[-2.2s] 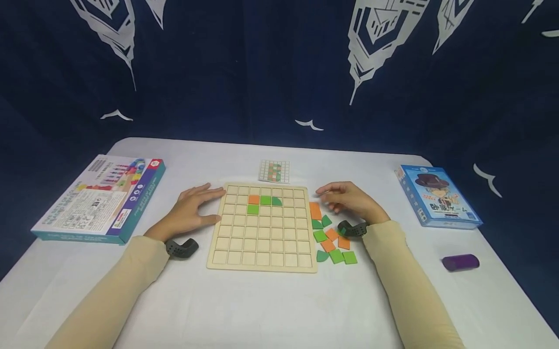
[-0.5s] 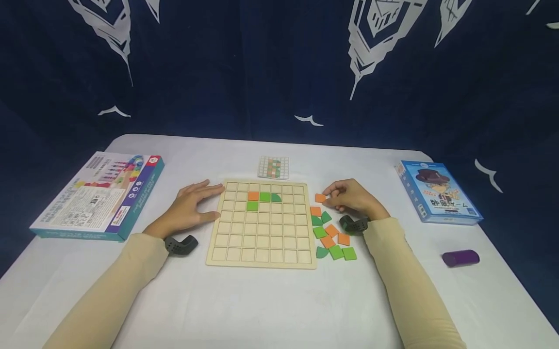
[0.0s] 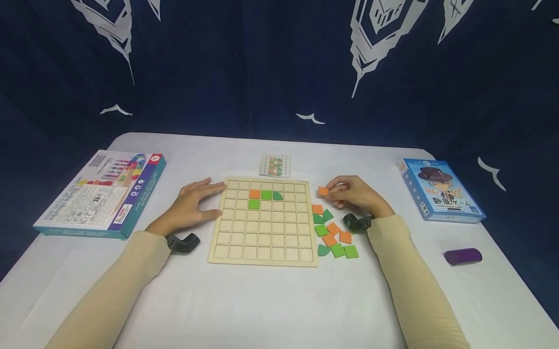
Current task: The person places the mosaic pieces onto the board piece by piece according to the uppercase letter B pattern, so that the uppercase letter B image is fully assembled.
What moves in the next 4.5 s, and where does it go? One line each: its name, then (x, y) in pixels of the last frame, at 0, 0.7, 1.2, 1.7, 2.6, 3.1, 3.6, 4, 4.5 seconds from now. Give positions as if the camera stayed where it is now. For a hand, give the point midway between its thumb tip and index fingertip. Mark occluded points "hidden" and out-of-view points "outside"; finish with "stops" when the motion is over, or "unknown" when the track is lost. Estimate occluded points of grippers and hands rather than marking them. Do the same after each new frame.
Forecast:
orange square tile: (323, 191) (312, 188) (294, 194) (280, 202) (258, 212) (253, 213) stops
right hand: (332, 195) (322, 190) (305, 195) (290, 203) (266, 214) (262, 215) (263, 215) (269, 211) (307, 205)

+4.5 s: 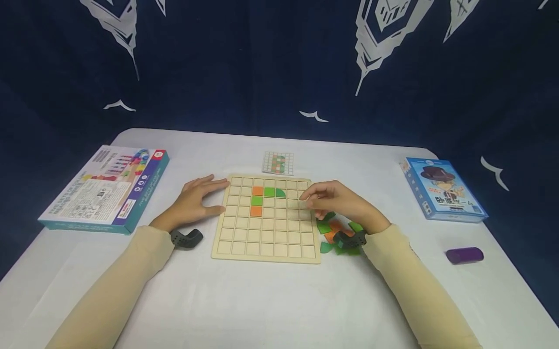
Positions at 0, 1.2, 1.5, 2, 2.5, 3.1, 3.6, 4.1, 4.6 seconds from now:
light green square tile: (355, 227) (355, 227) (355, 227) (355, 227) (356, 225) (356, 224) (354, 218) (343, 210) (329, 206)
right hand: (310, 203) (364, 209) (364, 214) (367, 224) (367, 226) (367, 226) (365, 221) (358, 213) (341, 208)

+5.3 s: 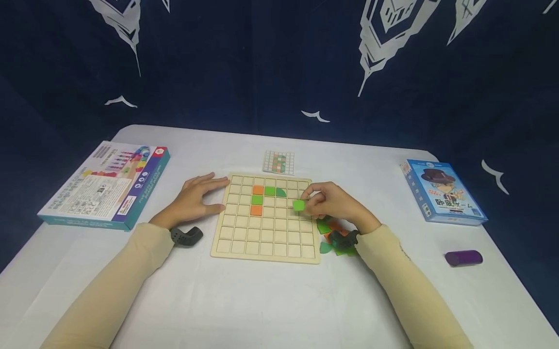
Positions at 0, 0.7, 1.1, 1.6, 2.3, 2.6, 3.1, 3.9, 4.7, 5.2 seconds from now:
light green square tile: (299, 205) (277, 207) (270, 209) stops
right hand: (309, 207) (287, 208) (281, 210) (280, 212) (281, 212) (290, 207) (322, 201) (338, 206) (340, 215) (339, 209)

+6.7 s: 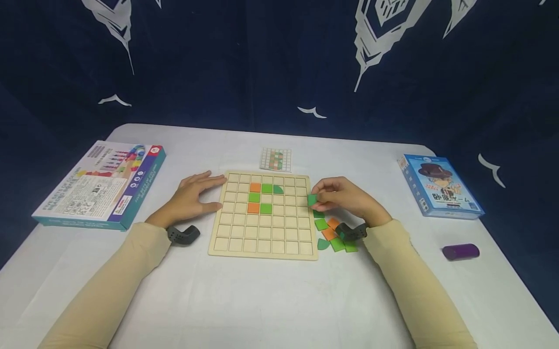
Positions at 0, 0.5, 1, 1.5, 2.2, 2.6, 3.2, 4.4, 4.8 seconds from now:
dark green quarter-circle tile: (312, 200) (293, 200) (281, 206) stops
right hand: (320, 198) (303, 199) (291, 203) (287, 205) (286, 205) (300, 197) (328, 191) (329, 203) (328, 206)

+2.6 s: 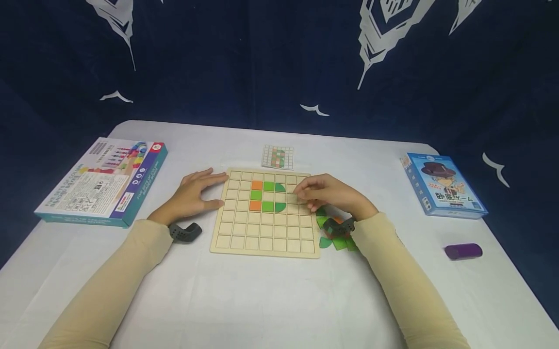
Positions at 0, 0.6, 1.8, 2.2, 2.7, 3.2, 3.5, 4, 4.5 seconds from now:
orange square tile: (319, 202) (319, 202) (319, 202) (320, 202) (321, 199) (320, 193) (315, 190) (298, 191) (288, 194)
right hand: (302, 196) (330, 189) (331, 201) (330, 204) (331, 201) (329, 196) (324, 193) (306, 194) (297, 196)

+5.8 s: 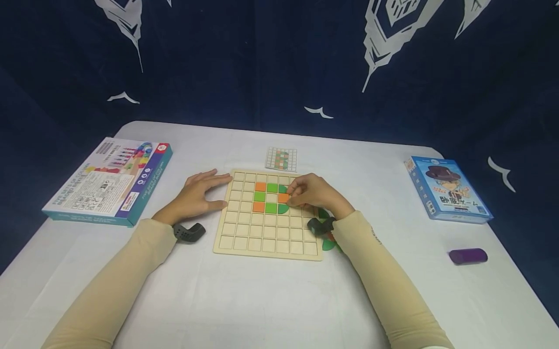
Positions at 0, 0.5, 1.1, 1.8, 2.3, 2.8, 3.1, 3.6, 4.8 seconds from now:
light green square tile: (326, 225) (326, 225) (326, 225) (326, 225) (325, 225) (325, 220) (325, 220) (325, 219) (315, 211)
right hand: (294, 201) (294, 198) (310, 199) (334, 219) (335, 225) (335, 221) (336, 223) (336, 223) (326, 212)

